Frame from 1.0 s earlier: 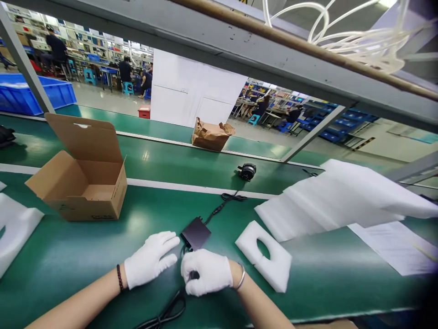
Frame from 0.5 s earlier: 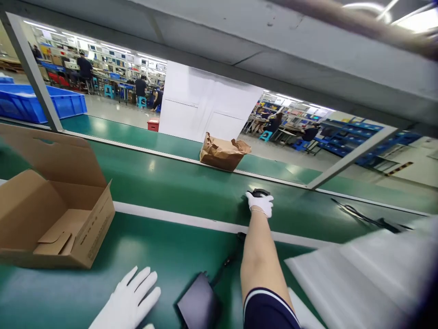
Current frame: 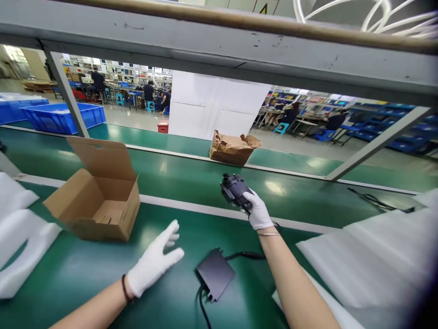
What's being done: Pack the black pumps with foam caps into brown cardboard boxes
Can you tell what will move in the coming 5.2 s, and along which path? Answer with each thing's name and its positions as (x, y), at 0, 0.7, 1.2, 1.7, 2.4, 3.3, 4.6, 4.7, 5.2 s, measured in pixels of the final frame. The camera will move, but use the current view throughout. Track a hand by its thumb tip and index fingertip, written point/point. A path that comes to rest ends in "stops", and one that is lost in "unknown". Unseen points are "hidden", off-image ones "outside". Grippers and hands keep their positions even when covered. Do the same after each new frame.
black pump: (235, 190) outside hidden outside outside outside outside outside outside
white foam cap: (328, 306) (307, 321) outside (94, 315) (63, 312) (66, 305) (78, 306) (97, 283) (95, 307)
white foam cap: (24, 251) (24, 251) (24, 251) (24, 251) (5, 247) (42, 306) outside outside outside
left hand: (178, 251)/(174, 223) outside/(93, 306) outside/(50, 292) (61, 320)/(80, 277) outside/(5, 234) (30, 288)/(79, 276) (117, 261)/(116, 257) (112, 271)/(123, 248) (109, 252)/(121, 241)
right hand: (243, 191)/(240, 186) (267, 295)/(283, 300) (109, 299)/(105, 284) (117, 271)/(121, 272) outside (59, 315)/(66, 303) (56, 301)/(79, 276) outside/(77, 289) (104, 312)/(111, 312)

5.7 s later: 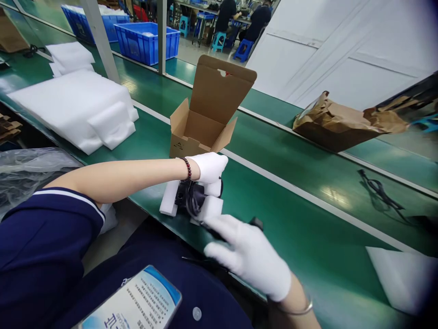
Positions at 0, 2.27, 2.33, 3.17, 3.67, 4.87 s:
black pump: (190, 196) (206, 122) (202, 123) (205, 160) stops
black power adapter with cord: (255, 226) (255, 226) (255, 226) (174, 191) (168, 195) (201, 139)
white foam cap: (211, 198) (223, 120) (221, 121) (229, 145) stops
white foam cap: (170, 196) (190, 112) (187, 115) (190, 157) stops
left hand: (214, 178)/(218, 173) (190, 116)/(192, 102) (186, 113)/(193, 100) (161, 194)/(165, 196) (168, 190)/(176, 202) unknown
right hand: (208, 241)/(206, 227) (223, 114)/(225, 115) (223, 114)/(224, 116) (146, 239)/(147, 220) (183, 201)/(187, 169) (210, 141)/(212, 139)

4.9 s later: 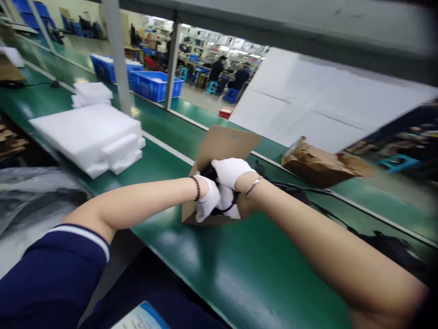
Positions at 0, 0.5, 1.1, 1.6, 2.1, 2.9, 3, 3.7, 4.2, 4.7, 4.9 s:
black power adapter with cord: (209, 173) (217, 179) (228, 189) (220, 191) (221, 185) (218, 180) (218, 180) (217, 180) (215, 182) (224, 183) (224, 183)

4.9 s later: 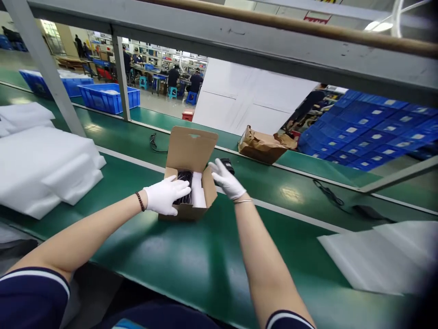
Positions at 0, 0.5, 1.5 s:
left hand: (177, 210)/(188, 196) (180, 196)/(171, 175) (180, 216)/(171, 204)
right hand: (211, 172)/(212, 156) (207, 185)/(198, 182) (184, 212)/(183, 215)

